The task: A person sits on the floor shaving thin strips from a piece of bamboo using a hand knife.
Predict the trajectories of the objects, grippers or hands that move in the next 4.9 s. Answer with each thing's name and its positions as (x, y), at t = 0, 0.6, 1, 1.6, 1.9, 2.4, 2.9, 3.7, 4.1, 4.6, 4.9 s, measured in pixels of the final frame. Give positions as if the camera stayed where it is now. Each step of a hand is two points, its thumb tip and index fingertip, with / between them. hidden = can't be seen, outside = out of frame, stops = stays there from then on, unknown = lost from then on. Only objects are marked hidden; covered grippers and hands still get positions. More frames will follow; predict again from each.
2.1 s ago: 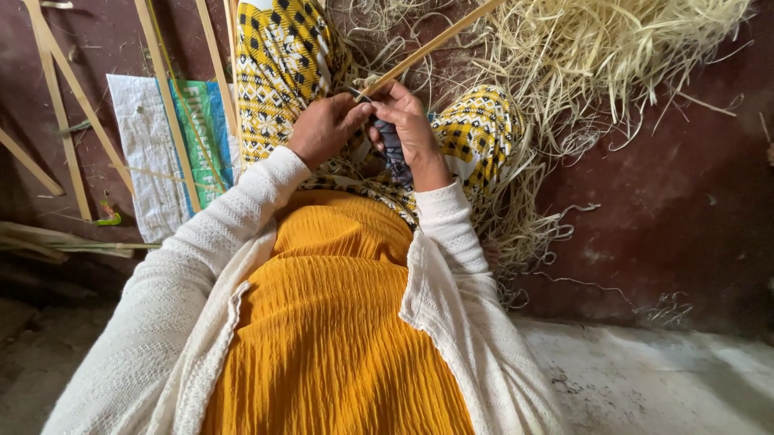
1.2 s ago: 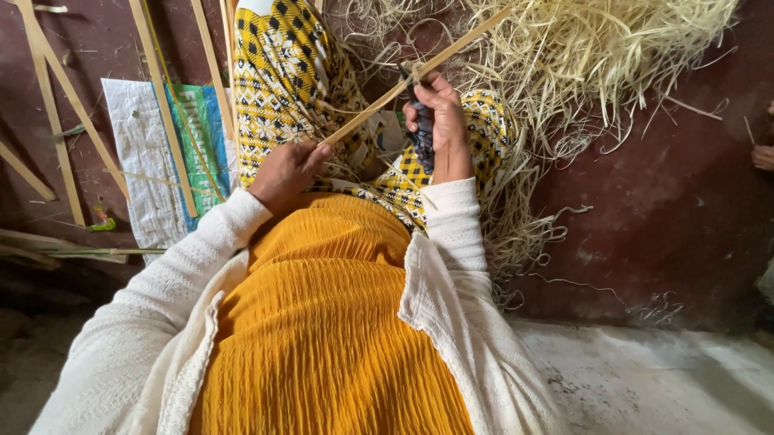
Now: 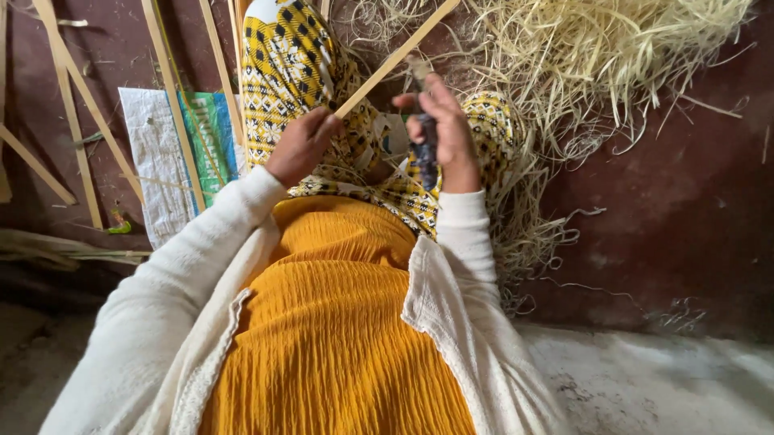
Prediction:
thin bamboo strip: (392, 62) (408, 57) (409, 59) (410, 73) (404, 81) (367, 108) (427, 52) (422, 53) (426, 52) (425, 71) (442, 59)
knife with dark cloth-wrapped handle: (424, 139) (392, 147) (389, 147) (414, 132) (425, 123) (501, 100) (393, 144) (390, 143) (397, 140) (433, 121) (391, 150)
left hand: (337, 119)/(340, 133) (366, 116)/(366, 118) (369, 113)/(358, 121) (338, 134)/(341, 151) (330, 153)/(328, 166) (285, 174)/(286, 177) (365, 114)/(362, 118) (365, 112)/(357, 122) (367, 111)/(354, 128) (346, 136)/(342, 145) (353, 123)/(351, 131)
right hand: (419, 92)/(415, 56) (379, 115)/(381, 94) (378, 112)/(378, 104) (411, 91)/(415, 91) (425, 84)/(421, 65) (522, 57)/(529, 31) (379, 113)/(379, 87) (374, 112)/(374, 100) (381, 108)/(382, 99) (430, 85)/(433, 79) (373, 120)/(370, 101)

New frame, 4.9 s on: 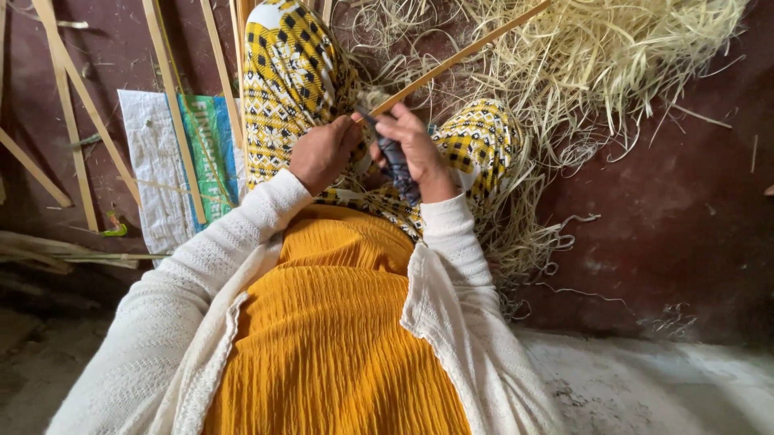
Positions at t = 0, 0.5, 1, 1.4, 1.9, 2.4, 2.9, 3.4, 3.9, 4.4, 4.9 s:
thin bamboo strip: (445, 65) (428, 73) (427, 81) (417, 94) (388, 115) (358, 115) (411, 70) (419, 74) (416, 87) (411, 96) (397, 114)
knife with dark cloth-wrapped handle: (393, 155) (403, 145) (419, 138) (433, 129) (449, 118) (503, 96) (397, 148) (406, 142) (429, 129) (436, 124) (457, 115)
left hand: (355, 127)/(353, 135) (357, 129)/(352, 138) (351, 136)/(352, 147) (337, 159)/(330, 167) (300, 183)/(299, 190) (273, 186)/(273, 195) (352, 125)/(349, 127) (351, 128)/(357, 131) (345, 153)/(342, 152) (332, 168)/(331, 167) (313, 187)/(312, 181)
right hand: (376, 124)/(372, 105) (389, 119)/(387, 106) (406, 107)/(406, 97) (425, 99)/(423, 88) (443, 86)/(442, 81) (510, 59)/(510, 42) (385, 124)/(383, 100) (387, 114)/(387, 102) (419, 99)/(416, 82) (428, 94)/(428, 82) (454, 82)/(457, 75)

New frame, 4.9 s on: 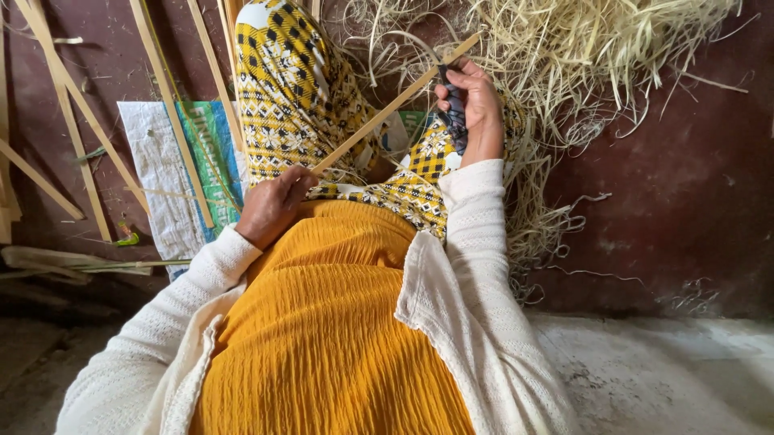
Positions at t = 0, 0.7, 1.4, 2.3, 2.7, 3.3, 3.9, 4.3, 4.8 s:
thin bamboo strip: (391, 108) (364, 100) (385, 72) (394, 82) (391, 85) (398, 93) (381, 116) (361, 111) (408, 67)
knife with dark cloth-wrapped handle: (453, 104) (479, 94) (380, 151) (387, 149) (393, 146) (411, 134) (444, 111) (511, 89) (391, 150)
left hand: (311, 186)/(310, 181) (292, 176)/(311, 189) (335, 121)/(331, 143) (339, 130)/(347, 150) (336, 137)/(342, 159) (323, 155)/(326, 176) (295, 178)/(304, 199) (290, 175)/(299, 194) (347, 123)/(334, 147)
right hand: (448, 70)/(451, 64) (481, 54)/(482, 26) (359, 127)/(357, 111) (365, 128)/(360, 115) (372, 122)/(371, 110) (394, 107)/(394, 96) (434, 80)/(432, 73) (521, 45)/(524, 31) (368, 128)/(365, 115)

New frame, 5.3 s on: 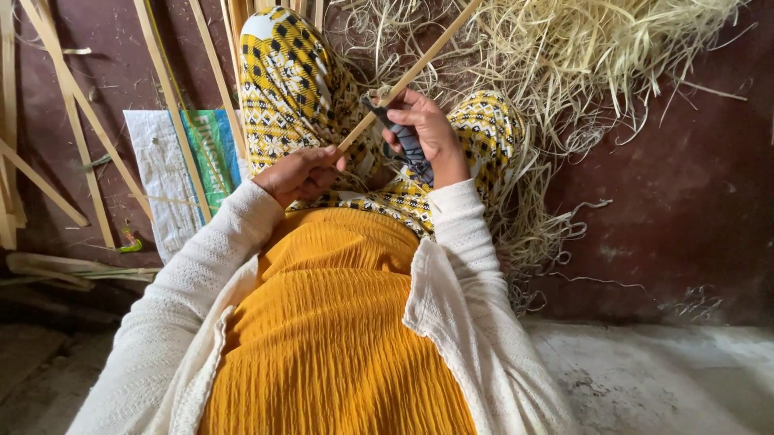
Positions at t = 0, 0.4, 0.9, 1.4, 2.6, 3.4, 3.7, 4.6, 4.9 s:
thin bamboo strip: (403, 82) (399, 93) (385, 114) (375, 141) (395, 87) (393, 103) (394, 112) (381, 131) (386, 118)
knife with dark cloth-wrapped handle: (405, 138) (418, 131) (440, 119) (490, 106) (420, 129) (460, 103) (487, 92) (466, 110) (463, 112)
left hand: (334, 145)/(336, 168) (323, 161)/(329, 180) (303, 179)/(314, 200) (289, 199)/(297, 218) (324, 155)/(327, 177) (315, 170)/(320, 190) (308, 180)/(314, 202) (316, 169)/(312, 166) (316, 167)/(312, 165)
right hand: (387, 112)/(387, 100) (401, 99)/(402, 89) (433, 87)/(433, 78) (494, 68)/(496, 44) (408, 99)/(408, 88) (456, 68)/(461, 62) (486, 47)/(486, 24) (481, 60)/(468, 48) (484, 55)/(465, 51)

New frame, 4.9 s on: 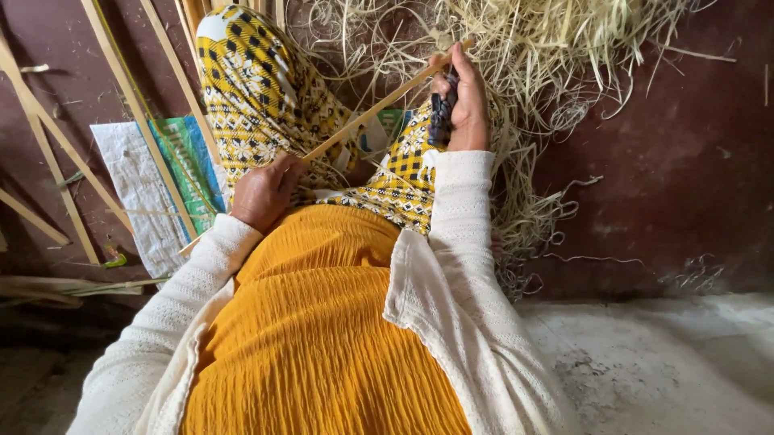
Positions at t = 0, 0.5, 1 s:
thin bamboo strip: (366, 116) (387, 60) (387, 64)
knife with dark cloth-wrapped handle: (444, 105) (372, 139) (383, 129)
left hand: (299, 170)/(295, 169) (331, 116)/(328, 122) (325, 125)/(322, 135)
right hand: (460, 46)/(441, 44) (352, 108)/(352, 92) (364, 105)/(364, 95)

